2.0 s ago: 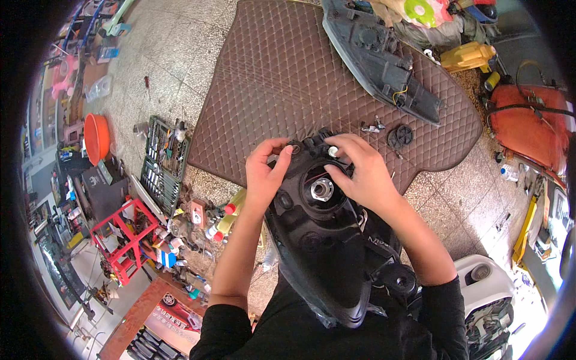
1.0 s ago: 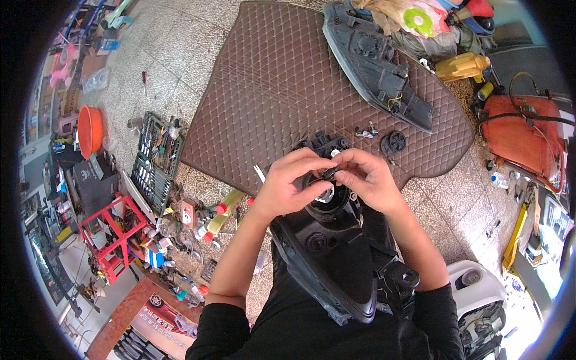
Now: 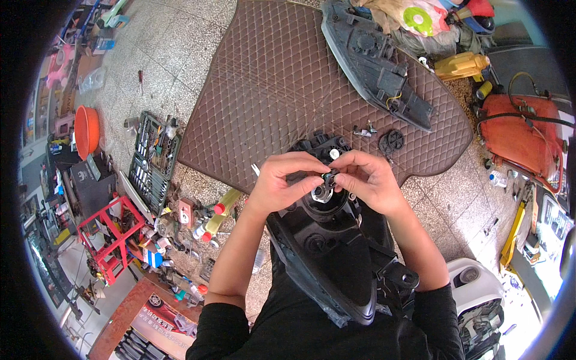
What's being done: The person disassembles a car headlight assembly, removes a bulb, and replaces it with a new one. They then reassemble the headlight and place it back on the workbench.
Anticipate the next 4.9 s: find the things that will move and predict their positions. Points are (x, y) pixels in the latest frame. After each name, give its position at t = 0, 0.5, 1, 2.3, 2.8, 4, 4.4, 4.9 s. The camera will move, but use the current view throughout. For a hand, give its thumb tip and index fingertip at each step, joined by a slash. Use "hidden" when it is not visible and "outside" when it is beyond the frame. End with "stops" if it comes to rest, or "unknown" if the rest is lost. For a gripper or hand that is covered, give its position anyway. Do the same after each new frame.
black bulb retaining ring: (329, 179) (327, 180) (327, 183) (336, 190) (330, 192) (335, 190) (330, 187) (328, 186)
left hand: (320, 181)/(325, 170) (315, 179)/(321, 169) (315, 178)/(321, 169) (317, 164)/(320, 158) (310, 180)/(314, 173) (312, 181)/(316, 171) (321, 190)/(320, 178) (320, 189)/(316, 181)
right hand: (338, 179)/(332, 169) (337, 184)/(333, 172) (336, 186)/(334, 173) (342, 191)/(342, 184) (338, 194)/(338, 184) (340, 192)/(340, 186) (335, 189)/(334, 182) (335, 189)/(337, 175)

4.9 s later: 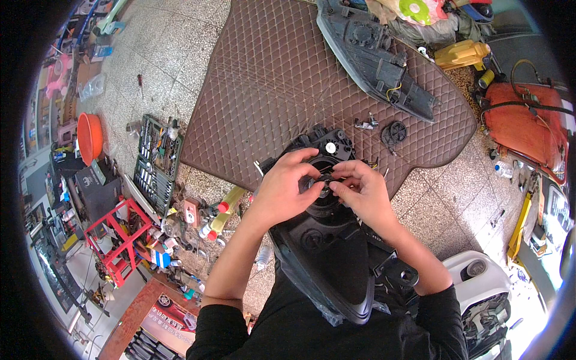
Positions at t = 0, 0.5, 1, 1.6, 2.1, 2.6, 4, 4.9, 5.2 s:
left hand: (318, 185)/(314, 177) (317, 183)/(312, 175) (320, 182)/(315, 173) (325, 196)/(317, 177) (323, 196)/(323, 172) (324, 204)/(334, 175) (324, 202)/(332, 176) (324, 202)/(332, 178) (310, 181)/(326, 162)
right hand: (334, 184)/(336, 170) (334, 197)/(331, 183) (331, 195)/(331, 178) (333, 194)/(332, 185) (334, 193)/(334, 186) (333, 201)/(333, 194) (335, 195)/(332, 203) (334, 197)/(332, 198) (333, 196)/(335, 197)

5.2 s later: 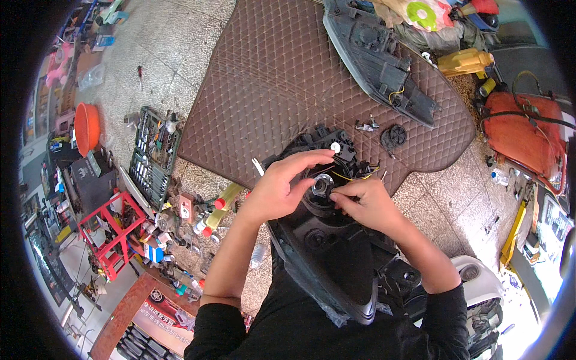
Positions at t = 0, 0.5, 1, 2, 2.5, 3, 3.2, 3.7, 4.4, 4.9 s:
black car headlight assembly: (328, 229) (329, 229) (330, 228) (328, 229) (322, 225) (319, 223) stops
black bulb retaining ring: (329, 193) (323, 185) (323, 184) (322, 189) hidden hidden hidden hidden (318, 184) (319, 185)
left hand: (314, 182)/(330, 163) (314, 180)/(331, 162) (317, 180)/(333, 161) (312, 194)/(323, 177) (307, 190)/(318, 168) (306, 187)/(317, 166) (306, 186)/(317, 165) (307, 189)/(316, 170) stops
right hand: (335, 197)/(337, 198) (325, 193)/(330, 193) (326, 191)/(331, 191) (329, 190)/(328, 190) (323, 190)/(326, 186) (321, 187)/(324, 183) (319, 188)/(324, 182) (315, 187)/(319, 189) (344, 181)/(339, 175) (337, 187)/(325, 181)

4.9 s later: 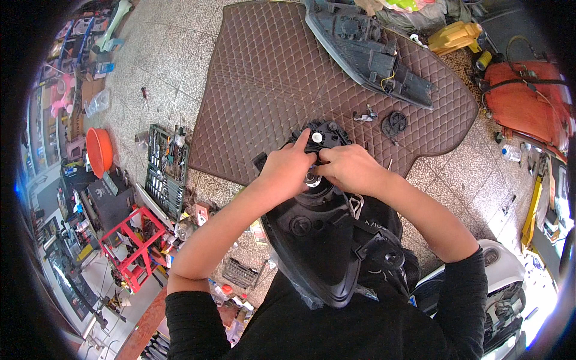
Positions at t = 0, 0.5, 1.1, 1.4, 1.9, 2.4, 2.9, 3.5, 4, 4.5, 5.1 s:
black bulb retaining ring: (312, 177) (311, 177) (310, 177) (309, 177) (308, 177) (309, 175) (309, 175) (309, 175) (309, 176) (308, 175) (328, 163)
left hand: (302, 186)/(310, 163) (300, 187)/(307, 164) (299, 186)/(307, 162) (299, 186)/(307, 163) (299, 185)/(306, 163) (299, 183)/(306, 163) (299, 183)/(305, 162) (299, 182)/(305, 161) (300, 184)/(306, 161) (300, 186)/(308, 163) (308, 180)/(309, 146)
right hand: (330, 177)/(317, 173) (328, 182)/(320, 180) (328, 186)/(326, 182) (328, 185)/(327, 181) (320, 184)/(323, 184) (320, 183)/(323, 182) (318, 184)/(322, 182) (319, 185)/(324, 182) (321, 183)/(324, 182) (321, 185)/(324, 183) (335, 167)/(333, 165)

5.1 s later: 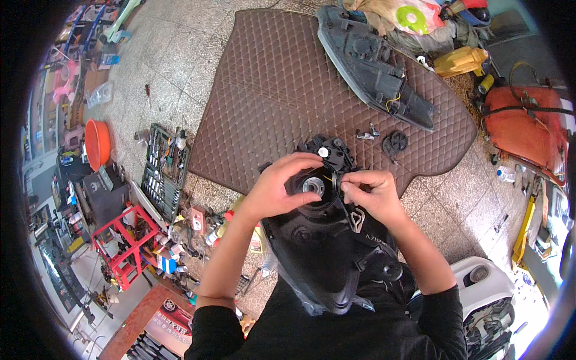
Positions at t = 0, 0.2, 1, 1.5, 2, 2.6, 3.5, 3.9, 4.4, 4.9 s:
black car headlight assembly: (318, 226) (322, 227) (331, 225) stops
black bulb retaining ring: (336, 184) (328, 182) (329, 174) (332, 176) (330, 175) (331, 175) (330, 177) (329, 177) (329, 170) (325, 173)
left hand: (316, 199)/(319, 166) (326, 201)/(325, 162) (331, 186)/(331, 161) (329, 186)/(327, 163) (326, 183)/(326, 166) (324, 180)/(326, 166) (322, 184)/(323, 170) (324, 184)/(323, 167) (322, 176)/(324, 161) (317, 180)/(318, 163)
right hand: (343, 188)/(340, 185) (336, 180)/(330, 181) (339, 179)/(333, 172) (341, 183)/(335, 173) (338, 184)/(335, 167) (338, 180)/(339, 167) (338, 183)/(337, 171) (338, 184)/(338, 171) (336, 178)/(335, 169) (332, 183)/(333, 168)

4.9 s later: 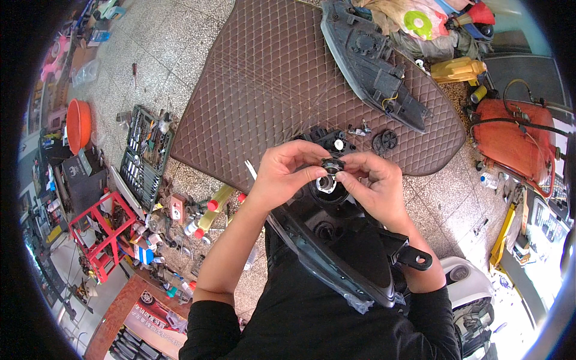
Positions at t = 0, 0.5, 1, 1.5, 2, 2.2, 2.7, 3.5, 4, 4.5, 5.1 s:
black bulb retaining ring: (332, 166) (333, 165) (336, 165) (340, 167) (343, 175) (345, 178) (341, 180) (345, 179) (344, 181) (342, 180) (335, 175)
left hand: (323, 173)/(326, 155) (325, 171)/(327, 153) (332, 162)/(335, 151) (335, 180)/(340, 157) (347, 193)/(344, 161) (348, 194)/(347, 163) (344, 190)/(348, 166) (347, 192)/(349, 167) (347, 197)/(352, 169) (347, 194)/(348, 167) (341, 185)/(339, 162)
right hand: (339, 177)/(340, 162) (342, 174)/(342, 161) (345, 159)/(336, 163) (352, 159)/(340, 163) (353, 169)/(329, 164) (355, 174)/(330, 166) (353, 174)/(328, 164) (358, 171)/(335, 168) (360, 175)/(335, 171) (357, 176)/(338, 170) (369, 178)/(352, 169)

